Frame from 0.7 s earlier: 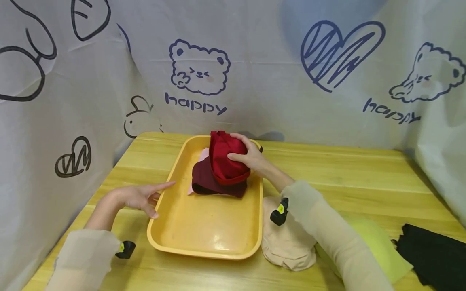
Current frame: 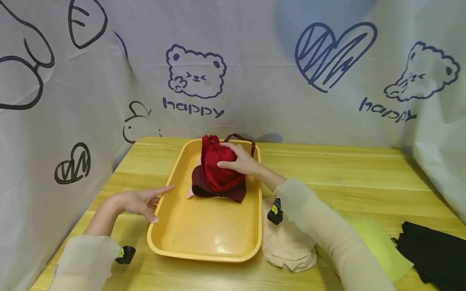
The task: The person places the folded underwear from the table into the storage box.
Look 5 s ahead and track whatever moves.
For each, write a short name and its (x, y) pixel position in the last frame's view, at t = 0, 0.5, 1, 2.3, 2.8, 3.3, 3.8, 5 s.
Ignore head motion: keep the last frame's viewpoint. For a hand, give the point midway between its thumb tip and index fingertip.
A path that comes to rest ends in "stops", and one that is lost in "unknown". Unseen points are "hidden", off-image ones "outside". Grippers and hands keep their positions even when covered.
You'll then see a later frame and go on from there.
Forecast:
beige folded bra: (287, 239) (287, 239) (287, 239) (287, 239) (287, 239) (287, 239) (290, 234) (289, 225)
right hand: (219, 153) (217, 158) (216, 162) (248, 160) (264, 174) (278, 201) (277, 205) (281, 199)

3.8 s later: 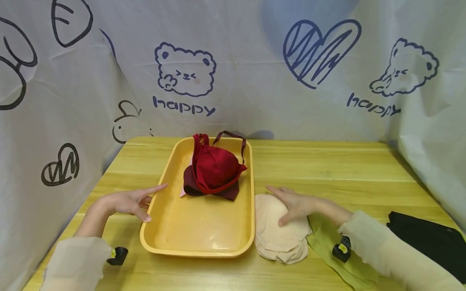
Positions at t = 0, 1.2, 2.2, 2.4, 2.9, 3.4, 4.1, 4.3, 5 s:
beige folded bra: (281, 227) (280, 219) (266, 178) (250, 178) (219, 191) (213, 205) (213, 218) (212, 221) (212, 225)
right hand: (269, 201) (273, 195) (272, 157) (256, 158) (224, 171) (214, 184) (211, 200) (210, 205) (211, 210)

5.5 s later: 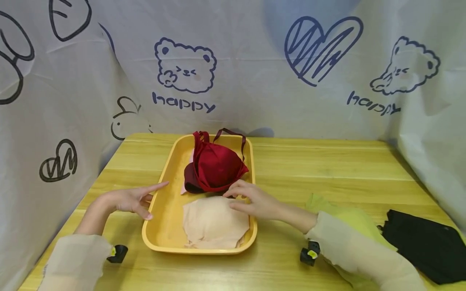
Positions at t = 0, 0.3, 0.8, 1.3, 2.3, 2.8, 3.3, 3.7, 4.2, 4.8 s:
lime green folded bra: (349, 230) (349, 230) (349, 230) (349, 230) (348, 244) (347, 247) (341, 245) (325, 233) (318, 229) (309, 223)
right hand: (226, 199) (245, 193) (284, 184) (318, 193) (329, 215) (324, 218) (322, 221) (312, 208) (306, 195) (299, 191)

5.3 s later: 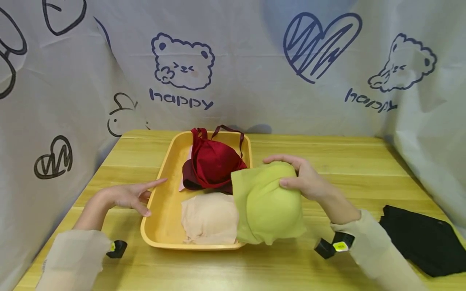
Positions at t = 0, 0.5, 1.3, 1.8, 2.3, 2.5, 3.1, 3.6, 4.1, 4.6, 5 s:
lime green folded bra: (268, 203) (222, 205) (215, 215) stops
right hand: (266, 170) (220, 176) (210, 192) (219, 188) (248, 196) (265, 201) (300, 204) (324, 200) (343, 196) (377, 201) (403, 208)

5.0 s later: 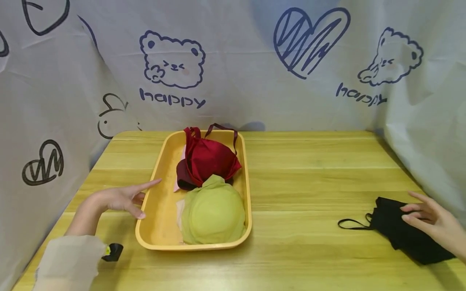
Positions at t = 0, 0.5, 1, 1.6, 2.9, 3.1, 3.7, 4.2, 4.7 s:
black folded bra: (410, 230) (410, 229) (410, 229) (387, 212) (295, 179) (281, 178) (227, 193) (210, 208) hidden
right hand: (394, 199) (394, 208) (391, 209) (374, 194) (285, 162) (271, 162) (222, 176) (203, 199) unknown

